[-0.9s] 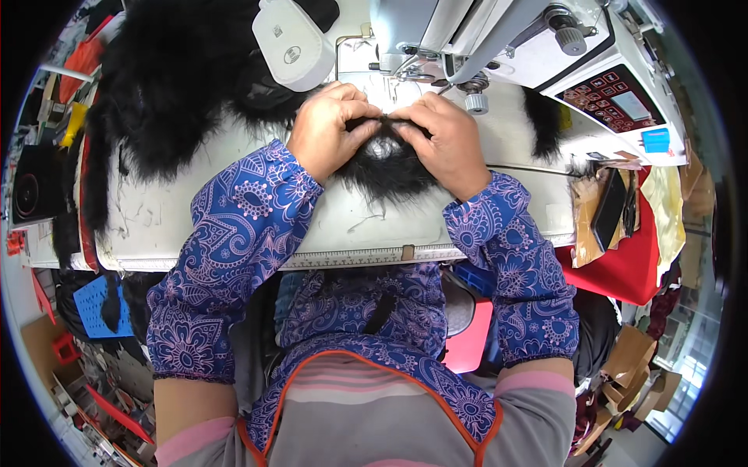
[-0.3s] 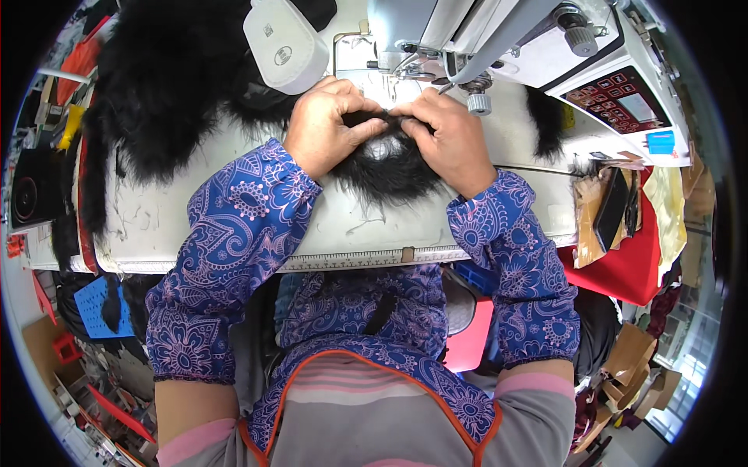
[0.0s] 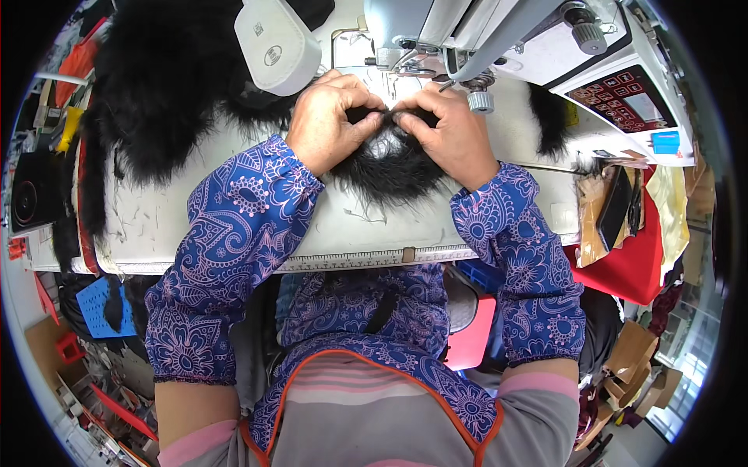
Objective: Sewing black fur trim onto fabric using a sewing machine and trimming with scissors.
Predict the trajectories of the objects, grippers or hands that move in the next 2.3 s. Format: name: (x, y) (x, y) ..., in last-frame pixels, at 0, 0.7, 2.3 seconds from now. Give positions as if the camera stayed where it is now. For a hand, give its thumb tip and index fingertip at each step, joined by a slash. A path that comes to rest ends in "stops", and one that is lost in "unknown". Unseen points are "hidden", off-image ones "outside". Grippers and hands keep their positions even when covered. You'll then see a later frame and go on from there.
black fur trim piece: (389, 163) (392, 145) (392, 141)
left hand: (374, 118)/(377, 104) (377, 100)/(379, 89) (378, 89)/(381, 82)
right hand: (404, 119)/(404, 107) (407, 104)/(412, 94) (403, 95)/(409, 83)

